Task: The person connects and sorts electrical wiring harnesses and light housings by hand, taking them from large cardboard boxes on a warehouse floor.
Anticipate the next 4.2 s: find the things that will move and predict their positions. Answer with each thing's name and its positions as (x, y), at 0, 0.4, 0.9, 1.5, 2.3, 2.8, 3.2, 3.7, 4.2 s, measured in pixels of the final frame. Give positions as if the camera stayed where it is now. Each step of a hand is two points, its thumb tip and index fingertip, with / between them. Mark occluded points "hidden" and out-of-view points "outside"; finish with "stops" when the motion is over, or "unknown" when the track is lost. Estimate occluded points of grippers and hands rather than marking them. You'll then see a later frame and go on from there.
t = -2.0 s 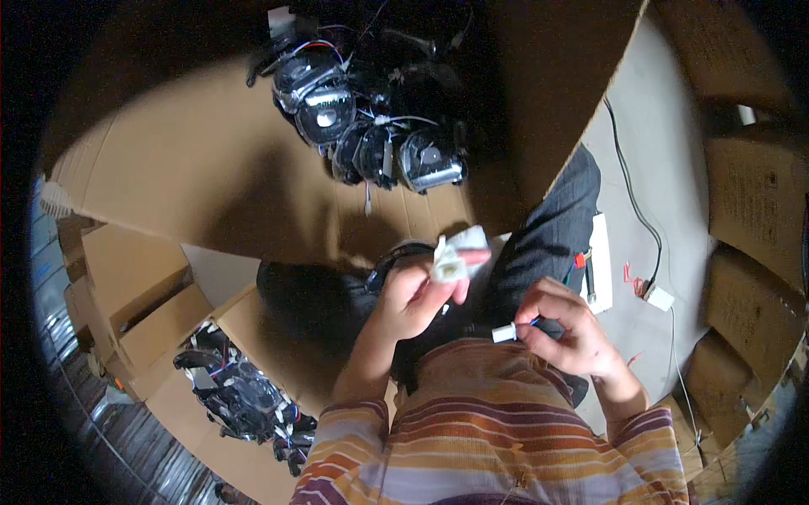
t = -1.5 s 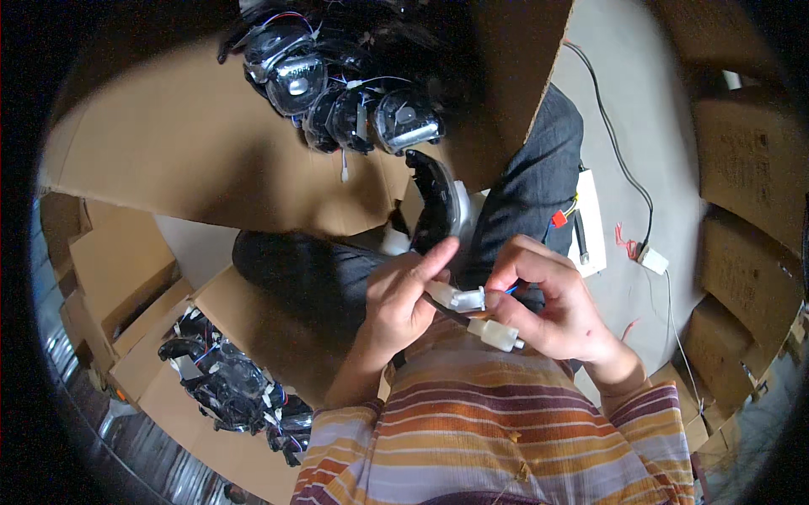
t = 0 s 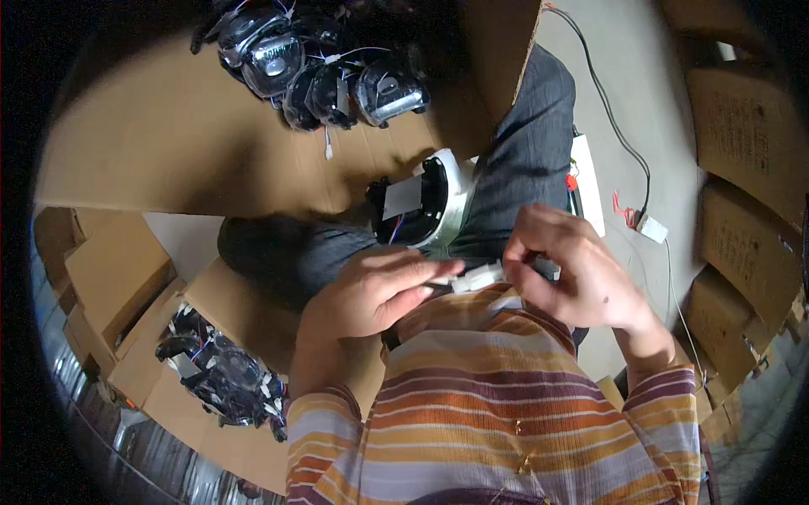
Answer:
white test plug with wires: (488, 274) (538, 246) (503, 258) (482, 235) (483, 247) (475, 235) (481, 236) (470, 241) (484, 285)
black headlight with wiring harness: (415, 202) (282, 274) hidden hidden hidden hidden hidden hidden hidden
black headlight with wiring harness: (332, 95) (332, 95) (332, 95) (334, 101) (386, 144) (367, 143) (374, 142) (399, 148) (408, 217)
left hand: (424, 291)/(457, 264) (260, 419)/(251, 390) (277, 282)/(259, 258) (314, 113)/(305, 108) (363, 147)/(352, 127) (437, 127)/(410, 95) (431, 129)/(423, 134) (407, 178)/(414, 140) (438, 336)/(469, 331)
right hand: (524, 273)/(521, 262) (553, 246)/(552, 241) (523, 256)/(523, 250) (504, 235)/(500, 228) (506, 243)/(504, 235) (498, 232)/(497, 225) (500, 233)/(498, 227) (493, 239)/(493, 233) (509, 278)/(506, 268)

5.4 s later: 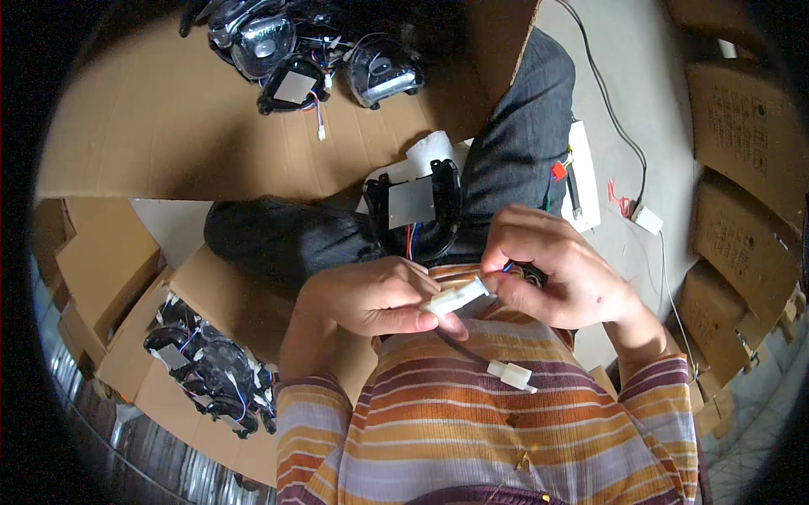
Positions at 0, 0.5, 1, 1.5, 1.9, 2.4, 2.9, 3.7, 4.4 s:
white test plug with wires: (473, 289) (474, 261) (521, 284) (500, 278) (532, 234) (477, 254) (497, 229) (452, 199) (450, 261)
black headlight with wiring harness: (413, 208) (413, 200) (383, 185) (402, 192) (379, 197) (211, 457) hidden hidden hidden
black headlight with wiring harness: (292, 85) (292, 85) (292, 85) (292, 85) (292, 85) (292, 85) (290, 88) (315, 91) (363, 180)
left hand: (436, 329)/(457, 330) (435, 302)/(456, 291) (410, 283)/(420, 273) (396, 286)/(407, 284) (327, 301)/(335, 293) (218, 461)/(199, 453) (316, 117)/(315, 115) (309, 112)/(307, 115) (348, 171)/(371, 147)
right hand: (498, 284)/(497, 270) (508, 262)/(504, 254) (548, 278)/(547, 276) (529, 281)/(529, 276) (557, 239)/(554, 241) (508, 246)/(507, 250) (523, 230)/(522, 231) (477, 202)/(478, 199) (477, 260)/(476, 258)

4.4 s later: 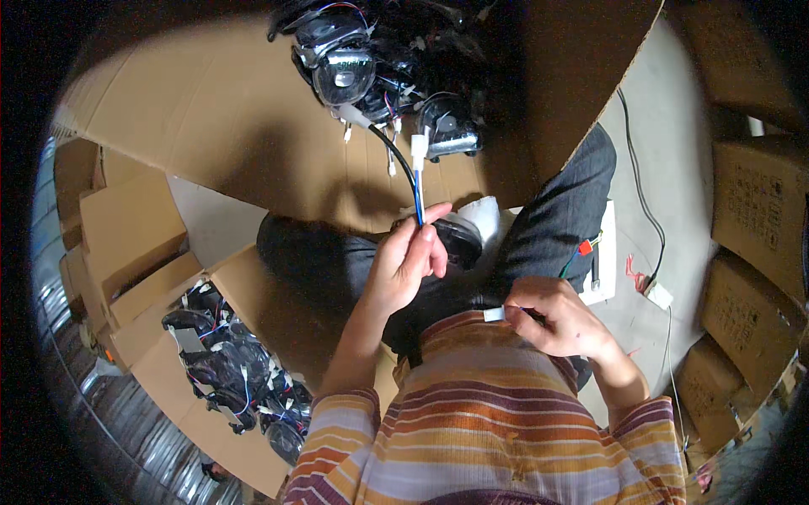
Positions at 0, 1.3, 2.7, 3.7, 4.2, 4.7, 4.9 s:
white test plug with wires: (494, 314) (517, 321) (511, 322) (499, 346) (535, 334) (517, 327) (516, 310)
black headlight with wiring harness: (445, 240) (468, 254) (464, 262) (459, 264) (455, 248) (453, 238) (437, 230)
left hand: (428, 226)/(445, 208) (464, 325)/(460, 331) (473, 333)/(474, 334) (486, 328)/(461, 335) (457, 327)/(473, 311) (462, 314)/(477, 299) (455, 305)/(473, 288)
right hand: (516, 317)/(515, 315) (541, 323)/(543, 319) (531, 329)/(536, 325) (529, 352)/(533, 349) (555, 332)/(554, 334) (537, 335)/(532, 339) (533, 318)/(531, 318)

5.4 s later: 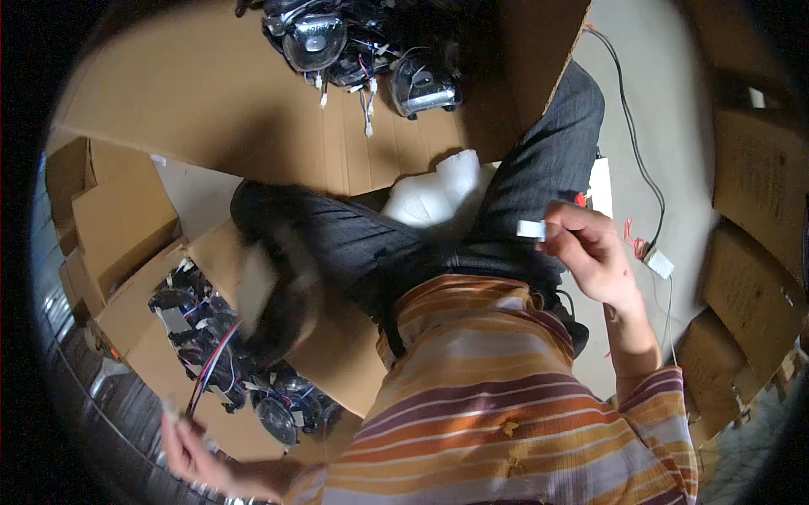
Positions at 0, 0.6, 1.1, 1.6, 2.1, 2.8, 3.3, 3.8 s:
white test plug with wires: (531, 229) (527, 247) (526, 205) (513, 197) (519, 189) (504, 199) (483, 248) (490, 259)
black headlight with wiring harness: (276, 297) (229, 413) hidden hidden hidden hidden hidden hidden
black headlight with wiring harness: (425, 82) (425, 82) (443, 90) (413, 83) (419, 93) (380, 130) (370, 146) (385, 155)
left hand: (180, 414)/(169, 394) (359, 142)/(357, 134) (413, 82)/(408, 90) (430, 112)/(423, 110) (435, 87)/(430, 89) (375, 123)/(381, 122) (392, 155)/(389, 122) (413, 220)/(425, 187)
right hand: (552, 231)/(546, 243) (551, 249)/(544, 254) (537, 210)/(532, 221) (526, 199)/(521, 211) (535, 191)/(529, 201) (520, 203)/(515, 210) (503, 253)/(501, 254) (508, 268)/(505, 265)

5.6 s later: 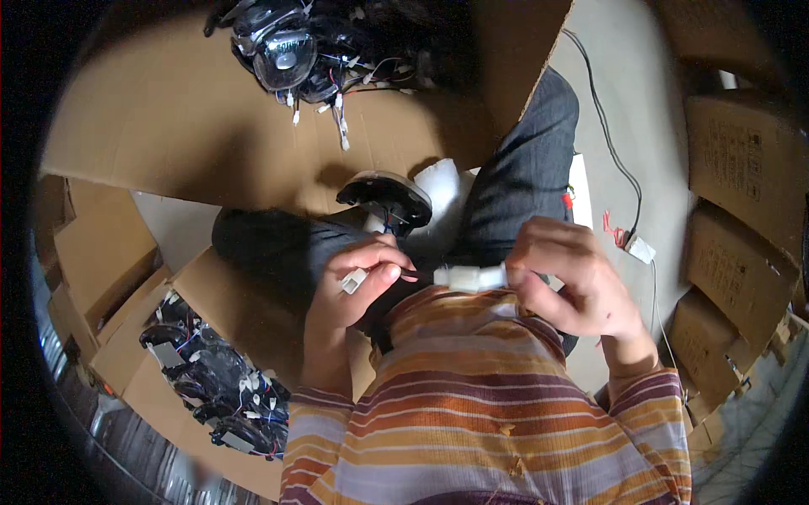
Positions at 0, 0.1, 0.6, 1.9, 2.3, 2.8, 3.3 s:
white test plug with wires: (492, 276) (487, 264) (513, 233) (506, 199) (501, 211) (496, 254) (488, 252)
black headlight with wiring harness: (386, 205) (389, 209) (226, 380) stops
black headlight with wiring harness: (439, 63) (439, 63) (439, 63) (449, 60) (437, 75) (419, 149) (413, 183)
left hand: (402, 271)/(412, 272) (402, 270)/(413, 271) (202, 493)/(192, 476) (453, 76)/(449, 68) (453, 72)/(469, 81) (451, 198)/(465, 174) (429, 221)/(446, 192)
right hand: (518, 281)/(519, 277) (514, 271)/(516, 265) (539, 231)/(537, 235) (527, 202)/(522, 206) (523, 212)/(519, 214) (519, 258)/(514, 253) (508, 257)/(505, 261)

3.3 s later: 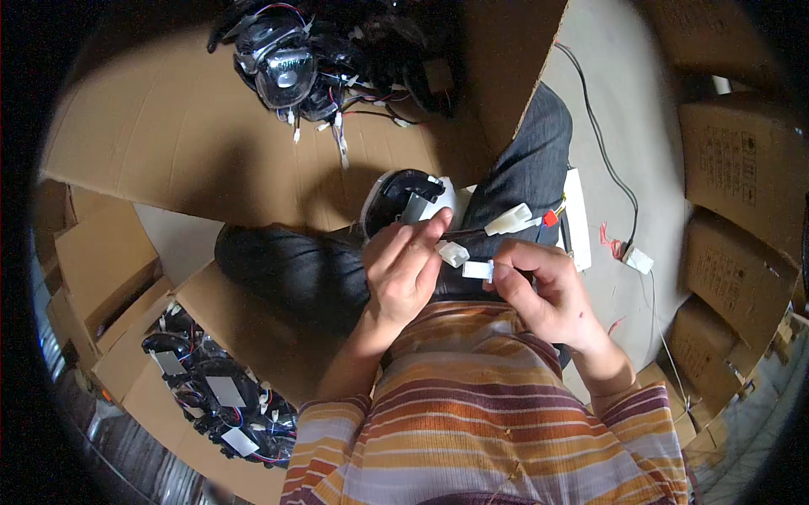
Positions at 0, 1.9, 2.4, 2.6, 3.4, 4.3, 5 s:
white test plug with wires: (478, 270) (467, 250) (505, 273) (505, 294) (515, 274) (521, 258) (531, 215)
black headlight with wiring harness: (404, 208) (408, 195) (408, 215) (412, 218) (422, 223) (321, 439) hidden
black headlight with wiring harness: (435, 78) (435, 78) (435, 78) (435, 78) (435, 78) (435, 78) (429, 99)
left hand: (423, 241)/(439, 214) (417, 236)/(428, 209) (430, 254)/(440, 227) (432, 264)/(444, 240) (429, 289)/(440, 279) (301, 310)/(298, 283) (447, 84)/(453, 74)
right hand: (497, 275)/(494, 278) (491, 260)/(490, 268) (525, 279)/(515, 270) (524, 296)/(519, 286) (536, 279)/(538, 271) (539, 258)/(540, 252) (546, 217)/(548, 213)

